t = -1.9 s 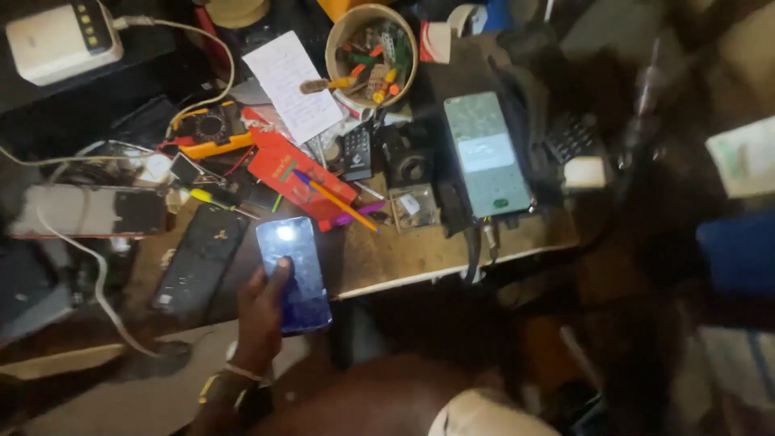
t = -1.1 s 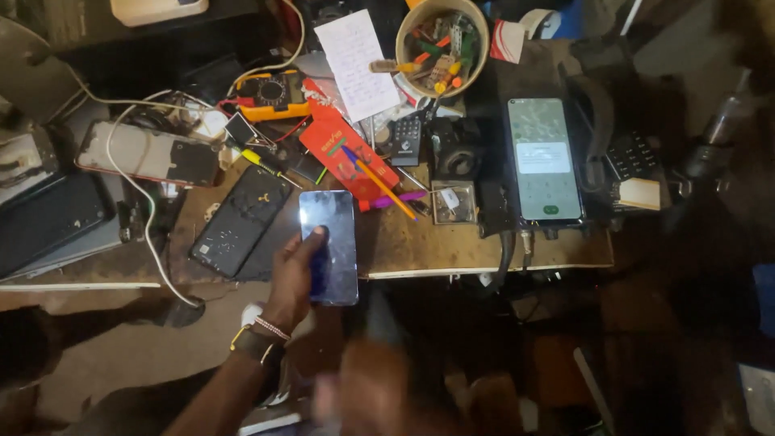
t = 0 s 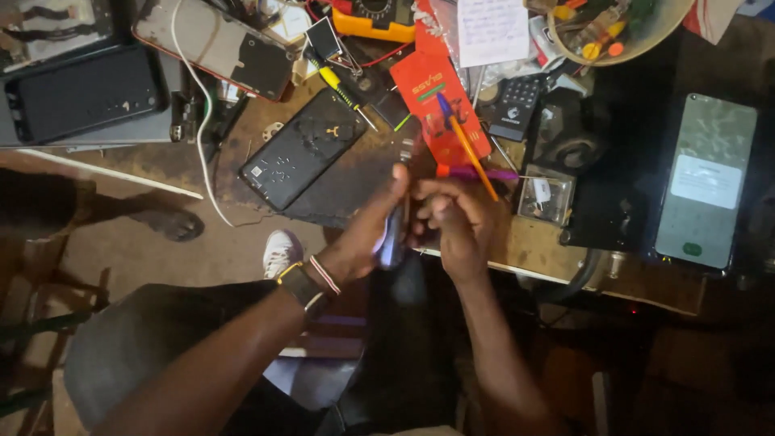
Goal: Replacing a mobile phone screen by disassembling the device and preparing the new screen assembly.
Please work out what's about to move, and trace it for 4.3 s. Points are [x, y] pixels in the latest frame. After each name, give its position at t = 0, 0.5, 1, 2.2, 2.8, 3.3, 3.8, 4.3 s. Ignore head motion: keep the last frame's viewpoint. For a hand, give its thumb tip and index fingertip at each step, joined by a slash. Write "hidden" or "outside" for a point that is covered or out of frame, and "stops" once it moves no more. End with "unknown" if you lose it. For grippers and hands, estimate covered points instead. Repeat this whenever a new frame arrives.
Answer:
left hand: [411, 172]/[416, 169] [401, 187]/[422, 202] [410, 218]/[419, 209] [408, 220]/[411, 219] [416, 222]/[422, 216] [415, 231]/[421, 223] [418, 229]/[421, 221] [361, 150]/[419, 186]
right hand: [439, 198]/[425, 194] [434, 190]/[441, 188] [422, 196]/[428, 190] [420, 201]/[427, 197] [427, 197]/[433, 194] [414, 201]/[419, 199] [419, 204]/[427, 204] [431, 198]/[431, 191]

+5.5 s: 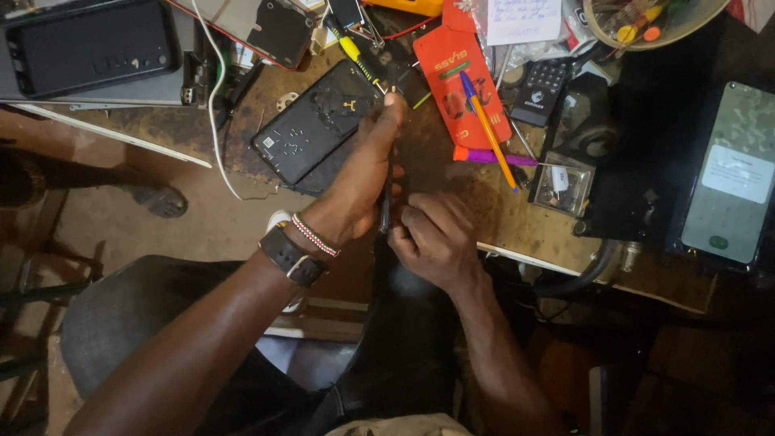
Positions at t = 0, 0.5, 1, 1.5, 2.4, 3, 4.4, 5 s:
phone body with battery and blue circuit board: [389, 170] [391, 169] [399, 146] [410, 154] [419, 200] [419, 214] [435, 204] [438, 206]
phone screen panel with orange flex cable: hidden hidden hidden hidden [422, 198] [422, 214] [459, 210] [461, 215]
left hand: [398, 94]/[387, 111] [399, 105]/[399, 119] [373, 78]/[428, 138] [391, 90]/[450, 140] [419, 143]/[462, 186] [443, 172]/[455, 214] [462, 218]/[466, 218] [459, 224]/[469, 200]
right hand: [394, 216]/[401, 214] [403, 214]/[402, 216] [402, 212]/[405, 195] [427, 207]/[425, 196] [491, 174]/[484, 166] [502, 167]/[494, 175] [525, 196]/[490, 182] [532, 185]/[491, 190]

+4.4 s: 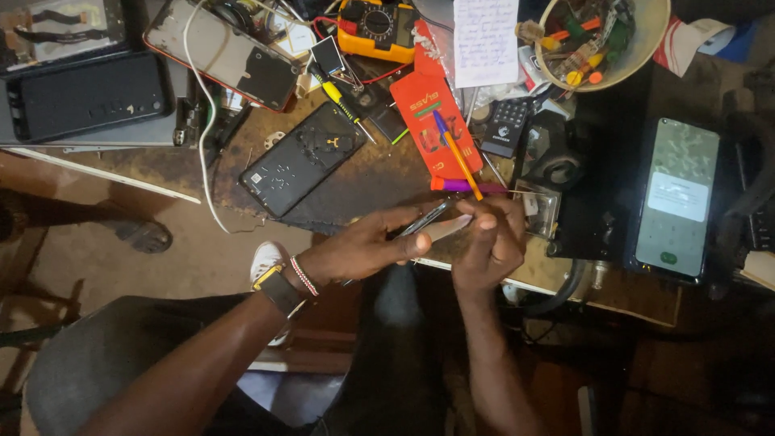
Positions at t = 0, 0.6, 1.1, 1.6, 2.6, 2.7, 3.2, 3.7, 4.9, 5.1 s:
phone body with battery and blue circuit board: [412, 229] [415, 231] [414, 232] [411, 229] [409, 226] [409, 225] [398, 225] [393, 204] [379, 176] [378, 183]
phone screen panel with orange flex cable: [434, 234] [436, 238] [436, 240] [435, 234] [426, 251] [417, 258] [431, 257] [429, 209] [455, 179] [446, 177]
left hand: [435, 240]/[441, 240] [433, 246]/[443, 224] [430, 249]/[449, 224] [432, 241]/[445, 231] [435, 239]/[444, 207] [441, 239]/[445, 205] [435, 231]/[430, 187] [437, 203]/[408, 156] [417, 213]/[384, 123] [419, 204]/[368, 120]
right hand: [491, 219]/[461, 208] [497, 209]/[463, 215] [497, 213]/[466, 228] [488, 212]/[462, 210] [508, 216]/[473, 231] [505, 218]/[474, 232] [527, 209]/[476, 208] [438, 223]/[434, 186] [418, 244]/[441, 178] [415, 243]/[424, 183]

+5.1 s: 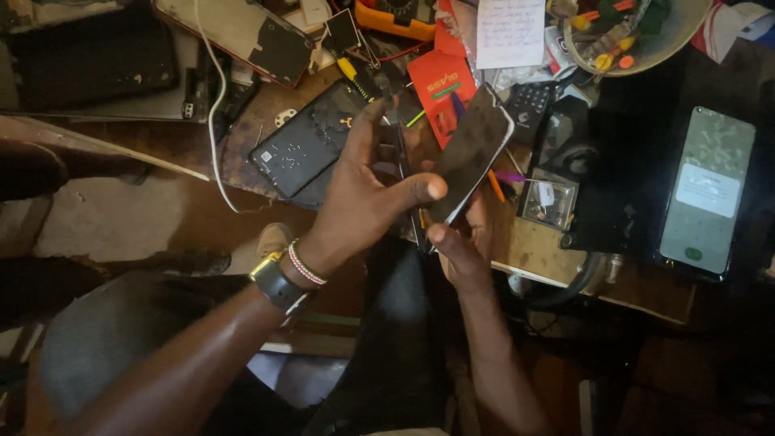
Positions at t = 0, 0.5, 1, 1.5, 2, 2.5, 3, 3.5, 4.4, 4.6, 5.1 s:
phone body with battery and blue circuit board: [400, 163] [455, 158] [465, 160] [460, 157] [456, 158] [419, 166] [405, 166] [379, 129] [414, 156] [417, 156] [405, 154]
phone screen panel with orange flex cable: [470, 160] [506, 142] [518, 141] [516, 141] [513, 138] [462, 155] [463, 154] [528, 159] [508, 159] stops
left hand: [444, 187]/[391, 97] [443, 186]/[404, 106] [447, 227]/[407, 107] [452, 225]/[406, 117] [449, 223]/[400, 111] [446, 186]/[359, 87] [439, 172]/[418, 123] [359, 101]/[402, 114] [370, 116]/[419, 145] [371, 120]/[419, 149] [357, 106]/[409, 122]
right hand: [434, 228]/[444, 167] [467, 219]/[452, 178] [489, 217]/[475, 154] [487, 214]/[474, 151] [480, 217]/[475, 158] [445, 227]/[441, 173] [446, 210]/[450, 153] [533, 197]/[505, 159] [523, 197]/[510, 162] [516, 196]/[505, 165] [525, 197]/[498, 155]

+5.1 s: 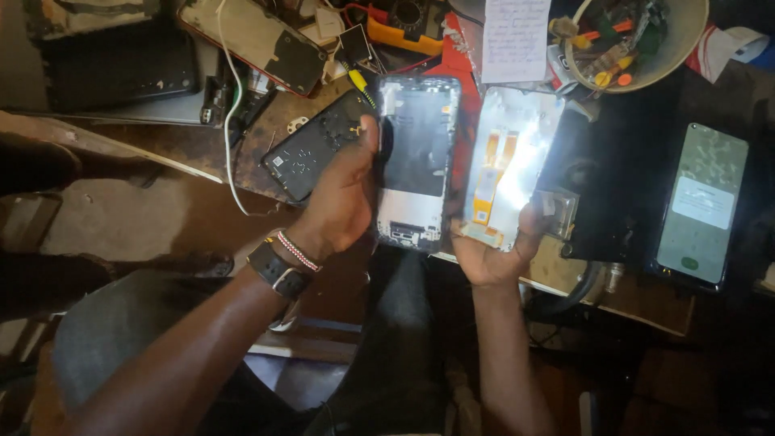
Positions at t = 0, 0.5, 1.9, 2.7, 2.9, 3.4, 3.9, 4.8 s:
phone body with battery and blue circuit board: [415, 163] [398, 172] [418, 191] [408, 198] [405, 197] [419, 187] stops
phone screen panel with orange flex cable: [511, 167] [514, 168] [525, 163] [528, 168] [529, 163] [510, 164] [482, 170] [500, 163]
left hand: [372, 117]/[420, 134] [403, 146]/[421, 141] [386, 141]/[444, 146] [400, 150]/[442, 166] [414, 189]/[420, 179] [426, 196]/[407, 151] [416, 180]/[417, 166] [450, 233]/[438, 214]
right hand: [528, 207]/[503, 167] [542, 215]/[485, 175] [553, 214]/[496, 164] [562, 227]/[497, 173] [559, 212]/[503, 166] [544, 205]/[493, 167] [503, 194]/[489, 155] [520, 201]/[513, 162]

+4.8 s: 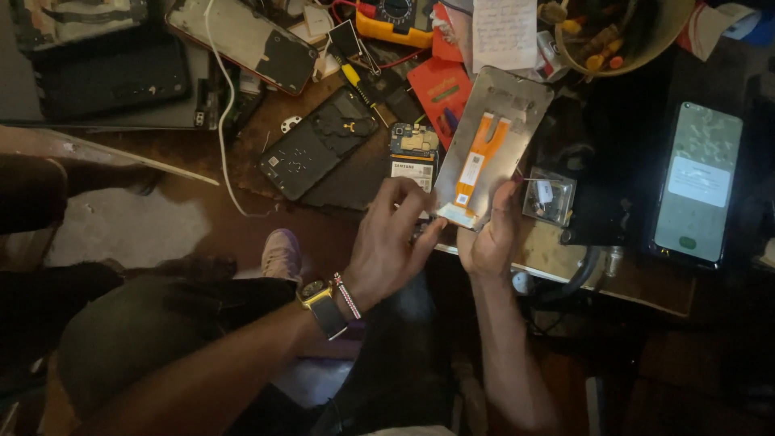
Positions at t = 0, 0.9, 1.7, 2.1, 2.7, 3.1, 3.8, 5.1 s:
phone screen panel with orange flex cable: [490, 148] [486, 148] [486, 146] [496, 147] [494, 149] [494, 149] [469, 158] [431, 119]
left hand: [444, 220]/[431, 202] [429, 208]/[419, 209] [425, 203]/[421, 202] [430, 207]/[429, 198] [429, 207]/[425, 204] [426, 198]/[424, 193] [436, 213]/[443, 200] [415, 194]/[415, 188]
right hand: [512, 184]/[504, 146] [492, 195]/[479, 170] [485, 198]/[488, 172] [490, 197]/[496, 160] [494, 193]/[503, 153] [505, 186]/[513, 148] [491, 186]/[485, 170] [429, 198]/[428, 198]

